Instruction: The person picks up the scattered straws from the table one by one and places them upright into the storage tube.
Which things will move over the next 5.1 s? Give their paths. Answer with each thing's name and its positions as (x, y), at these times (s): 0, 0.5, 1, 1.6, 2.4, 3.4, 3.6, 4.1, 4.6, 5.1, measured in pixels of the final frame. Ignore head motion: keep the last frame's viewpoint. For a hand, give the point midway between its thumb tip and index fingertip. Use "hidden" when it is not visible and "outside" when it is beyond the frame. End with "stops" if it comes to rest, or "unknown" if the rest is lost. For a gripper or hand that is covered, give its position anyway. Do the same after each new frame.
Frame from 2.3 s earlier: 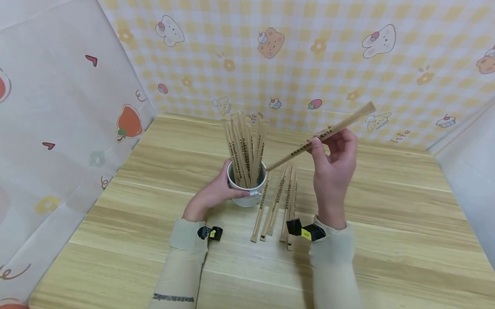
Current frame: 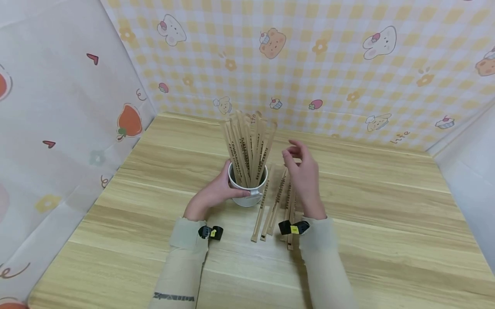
paper-wrapped straw: (292, 210) (292, 210) (292, 210) (292, 210) (296, 206) (306, 179) (310, 169) (323, 145) (315, 136) (278, 146)
right hand: (284, 145) (297, 153) (296, 168) (293, 178) (292, 191) (305, 161) (311, 154) (321, 142) (306, 137) (275, 144)

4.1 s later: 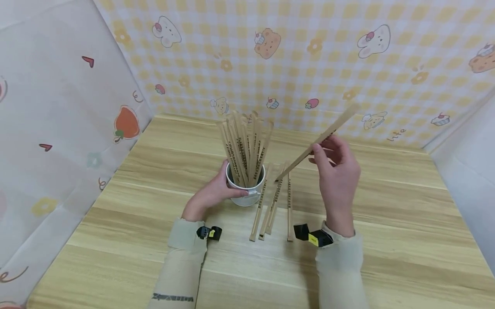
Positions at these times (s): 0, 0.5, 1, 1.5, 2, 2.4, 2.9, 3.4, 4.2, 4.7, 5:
paper-wrapped straw: (316, 143) (307, 135) (272, 146) (261, 154) (256, 155) (253, 155) hidden hidden hidden hidden hidden
right hand: (315, 141) (300, 136) (270, 144) (257, 150) (251, 154) (252, 153) (286, 145) (292, 165) (289, 182) (289, 192) (290, 193)

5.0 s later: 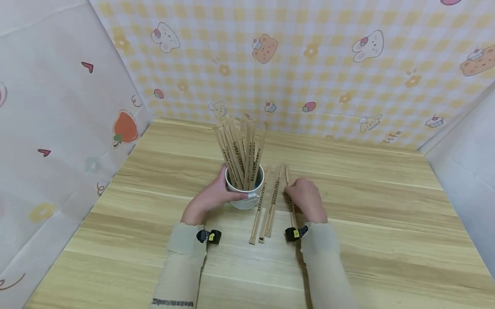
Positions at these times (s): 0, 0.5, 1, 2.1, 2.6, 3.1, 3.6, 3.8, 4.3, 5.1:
paper-wrapped straw: (291, 202) (293, 200) (299, 185) (308, 142) (294, 138) (273, 145) (264, 152) (262, 153) (256, 155) (256, 155)
right hand: (288, 195) (292, 190) (301, 170) (308, 136) (289, 135) (270, 142) (262, 148) (260, 149) (254, 156) (267, 153)

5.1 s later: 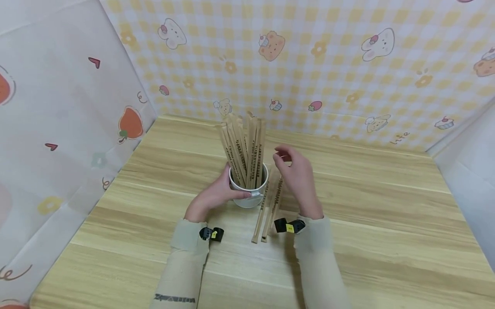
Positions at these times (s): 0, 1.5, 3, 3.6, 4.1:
paper-wrapped straw: (276, 200) (276, 199) (287, 173) (312, 145) (300, 140)
right hand: (272, 152) (276, 190) (290, 161) (310, 147) (296, 144)

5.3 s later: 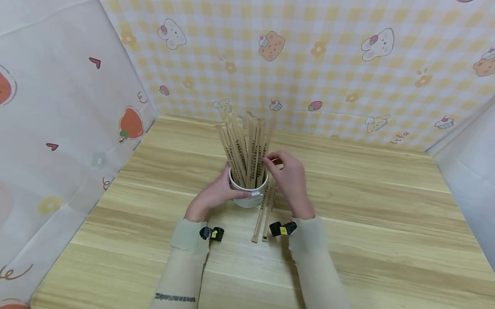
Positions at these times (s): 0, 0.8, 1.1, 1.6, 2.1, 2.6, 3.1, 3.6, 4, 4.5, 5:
paper-wrapped straw: (270, 203) (270, 203) (270, 203) (270, 203) (274, 204) (273, 202) (278, 195) (293, 161) (316, 144) (313, 138) (280, 148)
right hand: (263, 160) (269, 155) (276, 166) (274, 186) (275, 197) (273, 198) (278, 183) (290, 156) (311, 142) (304, 141) (274, 152)

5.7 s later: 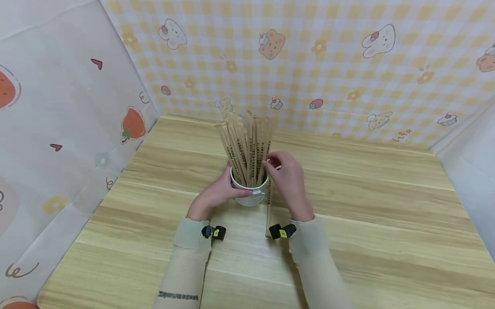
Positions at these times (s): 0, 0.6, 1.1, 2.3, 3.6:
paper-wrapped straw: (269, 199) (269, 199) (269, 199) (273, 198) (327, 139)
right hand: (263, 160) (277, 155) (274, 173) (271, 187) (323, 138)

